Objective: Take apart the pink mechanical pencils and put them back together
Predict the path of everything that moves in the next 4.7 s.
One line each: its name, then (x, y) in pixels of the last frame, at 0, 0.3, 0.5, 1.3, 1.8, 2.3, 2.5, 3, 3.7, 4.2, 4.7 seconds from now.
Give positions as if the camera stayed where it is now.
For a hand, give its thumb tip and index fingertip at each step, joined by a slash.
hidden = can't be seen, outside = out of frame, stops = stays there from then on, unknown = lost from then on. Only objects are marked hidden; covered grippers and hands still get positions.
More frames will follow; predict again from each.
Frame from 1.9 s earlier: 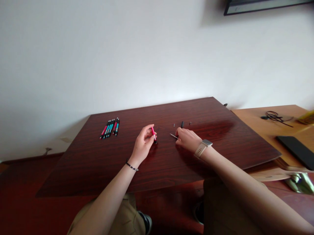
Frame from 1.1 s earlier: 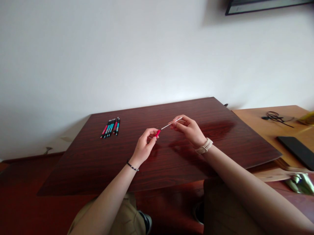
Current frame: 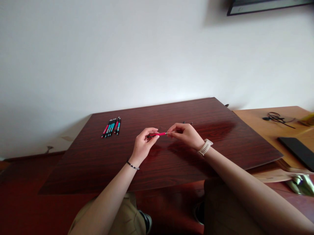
pink mechanical pencil barrel: (157, 134) (155, 133) (155, 132) (154, 131) (155, 132) (159, 139) (161, 140) (154, 137) (156, 136) (149, 136) (154, 139)
thin inner lead tube: (167, 133) (166, 136) (165, 136) (162, 139) (164, 137) (169, 136) (166, 135) (157, 130) (159, 131) (154, 129) (161, 133)
small metal spring: (176, 124) (176, 124) (176, 124) (176, 124) (176, 124) (176, 124) (176, 124) (176, 124) hidden hidden (171, 130)
left hand: (158, 136)/(158, 132) (157, 135)/(152, 127) (156, 134)/(148, 124) (154, 133)/(146, 126) (152, 131)/(147, 127) (163, 142)/(164, 139) (162, 140)/(164, 139) (156, 133)/(160, 137) (159, 135)/(160, 141) (154, 133)/(155, 138) (158, 137)/(160, 141)
right hand: (168, 134)/(168, 134) (167, 136)/(167, 138) (165, 137)/(166, 139) (161, 141)/(162, 144) (163, 138)/(164, 141) (167, 137)/(168, 138) (164, 139)/(165, 138) (180, 125)/(175, 122) (176, 129)/(174, 131) (177, 131)/(175, 131) (172, 132)/(171, 131)

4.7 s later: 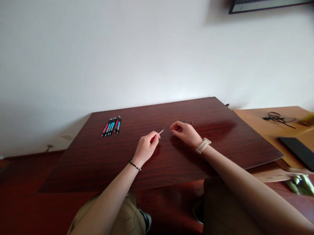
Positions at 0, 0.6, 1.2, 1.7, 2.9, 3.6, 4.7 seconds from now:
black pencil grip sleeve: (184, 123) (184, 123) (184, 123) (184, 123) (174, 124) (173, 127) (172, 128)
small metal spring: (171, 129) (167, 130) (164, 135) hidden hidden hidden hidden
right hand: (172, 131)/(171, 130) (168, 131)/(168, 129) (165, 136)/(164, 134) (189, 122)/(183, 119) (174, 129)/(174, 116) (171, 129)/(173, 127) (172, 131)/(171, 117)

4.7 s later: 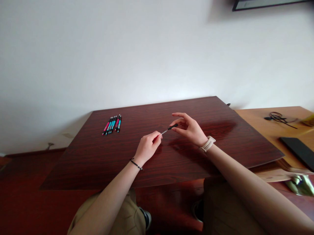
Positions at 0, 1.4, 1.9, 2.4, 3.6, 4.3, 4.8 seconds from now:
pink mechanical pencil barrel: (156, 139) (158, 137) (157, 135) (156, 135) (160, 126) stops
black pencil grip sleeve: (173, 127) (168, 132) (170, 130) (166, 133) (171, 125) stops
left hand: (160, 137)/(162, 140) (160, 139)/(162, 131) (162, 135)/(161, 135) (161, 136)/(161, 135) (152, 128)/(152, 127) stops
right hand: (173, 130)/(172, 116) (168, 135)/(167, 127) (169, 134)/(170, 127) (168, 134)/(169, 129) (174, 123)/(174, 130) (171, 129)/(171, 124) (172, 129)/(171, 123)

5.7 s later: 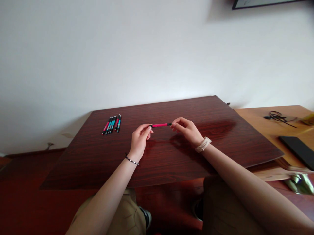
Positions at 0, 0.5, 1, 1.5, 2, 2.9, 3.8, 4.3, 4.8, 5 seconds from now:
pink mechanical pencil barrel: (159, 125) (161, 127) (161, 126) (160, 126) (159, 128) (154, 126) (157, 127) (158, 129) (161, 130) (161, 131)
silver pencil tip cone: (193, 121) (193, 121) (193, 121) (193, 121) (193, 121) (191, 122) (178, 121) (176, 124) stops
left hand: (151, 128)/(152, 126) (153, 129)/(154, 127) (153, 129)/(154, 126) (150, 129)/(153, 125) (150, 130)/(155, 128) (144, 130)/(148, 126) (146, 130)/(149, 128) (147, 131)/(153, 129) (151, 133)/(157, 131) (152, 134)/(158, 133)
right hand: (173, 124)/(173, 126) (174, 122)/(178, 133) (174, 122)/(175, 131) (173, 123)/(173, 129) (174, 122)/(172, 127) (192, 122)/(192, 122) (180, 122)/(180, 121) (177, 126)/(177, 125) (177, 124)/(180, 130) (175, 123)/(184, 133)

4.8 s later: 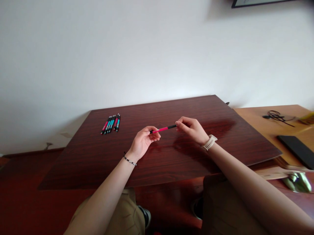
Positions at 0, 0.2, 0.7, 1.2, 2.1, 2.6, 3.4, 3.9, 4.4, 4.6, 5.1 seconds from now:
pink mechanical pencil barrel: (160, 130) (160, 131) (162, 126) (159, 129) (167, 113) (167, 115) (163, 119) (159, 126) (160, 125) stops
black pencil grip sleeve: (172, 127) (171, 128) (172, 124) (170, 126) (178, 115) (178, 116) (174, 118) (170, 125) (171, 124) (172, 123) (173, 121)
left hand: (150, 133)/(156, 131) (152, 134)/(157, 133) (153, 128)/(158, 129) (153, 129)/(153, 131) (190, 152)/(192, 164) unknown
right hand: (176, 123)/(179, 130) (175, 123)/(183, 133) (177, 122)/(178, 128) (174, 126)/(174, 124) (184, 114)/(183, 117) (183, 116)/(182, 117) (180, 120)/(179, 119) (175, 125)/(176, 124) (177, 123)/(177, 125) (177, 123)/(178, 124) (178, 121)/(179, 121)

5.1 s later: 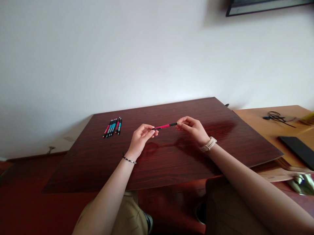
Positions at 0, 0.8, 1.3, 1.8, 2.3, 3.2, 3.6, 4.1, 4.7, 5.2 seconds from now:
pink mechanical pencil barrel: (162, 127) (170, 137) (169, 138) (188, 123) (197, 117) stops
black pencil grip sleeve: (173, 124) (171, 124) (169, 127) (184, 112) (196, 109) (190, 112) (191, 112) stops
silver pencil tip cone: (178, 123) (171, 119) (168, 121) (183, 107) (196, 106) (187, 110) (190, 109) (191, 110) stops
left hand: (155, 131)/(153, 129) (170, 150)/(174, 138) (170, 150)/(172, 144) (172, 152)/(177, 140) (170, 150)/(177, 143) (170, 149)/(177, 143) (170, 149)/(176, 143) (171, 149)/(176, 145) stops
right hand: (178, 124)/(179, 124) (171, 129)/(171, 131) (168, 135)/(168, 133) (185, 117)/(183, 116) (194, 121)/(195, 111) (198, 119)/(198, 116) (198, 119)/(197, 115) (199, 120)/(198, 119) (197, 120)/(198, 119) (194, 120)/(198, 120)

